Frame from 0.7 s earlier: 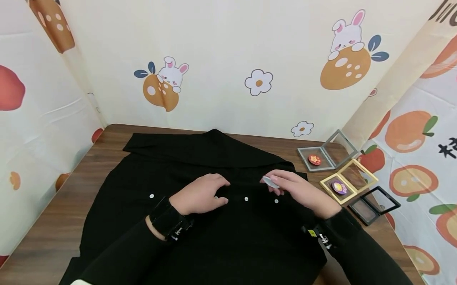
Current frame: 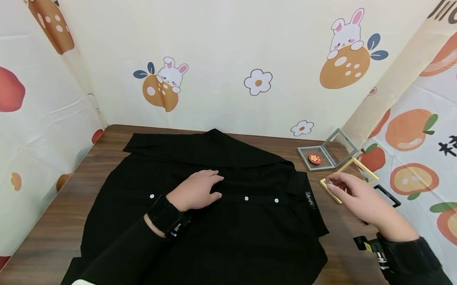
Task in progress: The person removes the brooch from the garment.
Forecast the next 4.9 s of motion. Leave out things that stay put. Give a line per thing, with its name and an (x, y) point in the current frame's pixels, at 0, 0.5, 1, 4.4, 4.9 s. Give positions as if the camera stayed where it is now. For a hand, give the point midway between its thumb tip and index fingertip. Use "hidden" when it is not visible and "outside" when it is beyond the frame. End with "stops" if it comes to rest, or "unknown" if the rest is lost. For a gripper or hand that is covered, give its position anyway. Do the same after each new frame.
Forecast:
round brooch with a silver back: (319, 187) (351, 190) (361, 194) hidden hidden
right hand: (328, 183) (348, 193) (354, 195) unknown

